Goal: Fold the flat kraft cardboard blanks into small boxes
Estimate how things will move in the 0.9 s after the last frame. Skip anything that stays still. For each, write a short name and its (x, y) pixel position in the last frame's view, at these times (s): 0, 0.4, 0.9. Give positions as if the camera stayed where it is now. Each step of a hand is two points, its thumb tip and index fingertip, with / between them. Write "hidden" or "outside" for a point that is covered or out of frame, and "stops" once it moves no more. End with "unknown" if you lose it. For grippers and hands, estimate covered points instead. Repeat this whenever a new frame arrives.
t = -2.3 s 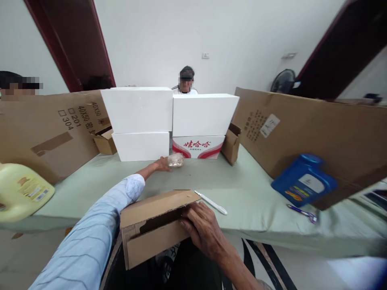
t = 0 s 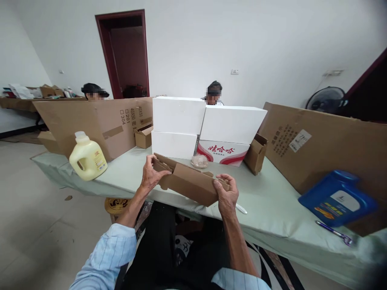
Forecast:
small kraft cardboard box: (190, 181) (190, 179) (219, 176)
left hand: (170, 171)/(157, 160) (173, 162)/(158, 146) (174, 154)/(171, 149)
right hand: (214, 180)/(220, 176) (205, 196)/(205, 195) (235, 204)/(241, 223)

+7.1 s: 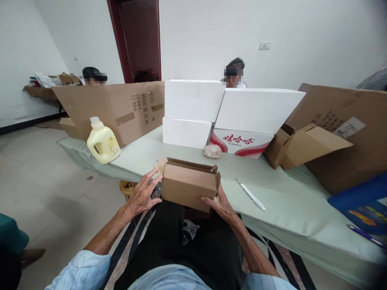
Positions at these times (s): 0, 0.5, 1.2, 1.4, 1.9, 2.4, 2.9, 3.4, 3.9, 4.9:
small kraft cardboard box: (189, 184) (191, 181) (188, 172) (188, 170) (189, 169) (188, 169) (188, 170) (188, 170) (187, 170) (185, 170)
white utility knife: (251, 194) (251, 194) (242, 187) (245, 188) (242, 168) (202, 167) (200, 164) (200, 161) (230, 160) (242, 195)
left hand: (159, 197)/(163, 177) (162, 196)/(174, 180) (167, 187)/(172, 159) (169, 185)/(172, 158) (170, 183)/(175, 164) (170, 184)/(176, 168) (170, 185)/(175, 168) (170, 186)/(176, 168) (167, 185)/(175, 165) (168, 185)/(177, 164)
right hand: (202, 195)/(211, 172) (210, 175)/(203, 179) (238, 187)/(242, 186) (247, 192)/(249, 194) (244, 174)/(240, 175) (208, 167)/(203, 168) (205, 163)/(206, 168) (205, 159)/(210, 164) (231, 163)/(229, 164) (196, 169)/(196, 164)

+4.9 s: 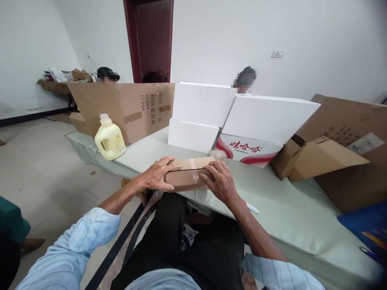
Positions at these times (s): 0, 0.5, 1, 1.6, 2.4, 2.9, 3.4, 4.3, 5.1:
left hand: (171, 188)/(182, 167) (185, 171)/(189, 164) (187, 172)/(189, 162) (185, 175)/(188, 162) (188, 177)/(191, 166) (194, 176)/(196, 165) (192, 180)/(197, 167) (196, 172)/(193, 176) (195, 172)/(194, 177)

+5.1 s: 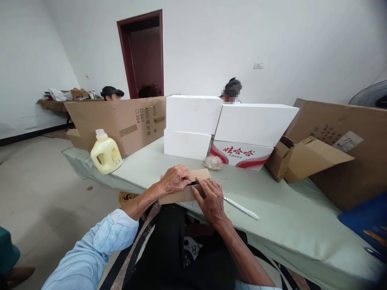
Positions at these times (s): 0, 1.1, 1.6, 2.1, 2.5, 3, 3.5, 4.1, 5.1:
left hand: (189, 181)/(188, 185) (189, 180)/(188, 183) (188, 182)/(186, 184) (187, 183)/(185, 187) (187, 183)/(186, 186) (184, 177)/(185, 179) (183, 177)/(185, 180) (178, 196)/(181, 183) (182, 176)/(184, 178)
right hand: (195, 186)/(194, 178) (194, 188)/(194, 179) (195, 190)/(194, 180) (194, 190)/(194, 181) (194, 190)/(194, 181) (194, 192)/(194, 182) (193, 194)/(194, 183) (195, 182)/(191, 174) (193, 175)/(190, 171)

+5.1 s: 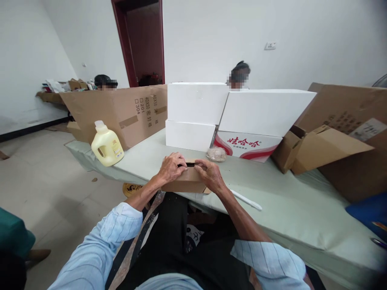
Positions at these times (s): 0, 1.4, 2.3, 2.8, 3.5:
small kraft cardboard box: (187, 176) (183, 177) (184, 179) (187, 174) (188, 166)
left hand: (185, 168)/(186, 169) (167, 184)/(171, 167) (160, 198)/(174, 172) (159, 196)/(166, 168) (174, 157)/(155, 138)
right hand: (196, 167)/(193, 163) (196, 178)/(197, 169) (198, 193)/(196, 184) (201, 182)/(208, 169) (207, 171)/(208, 170)

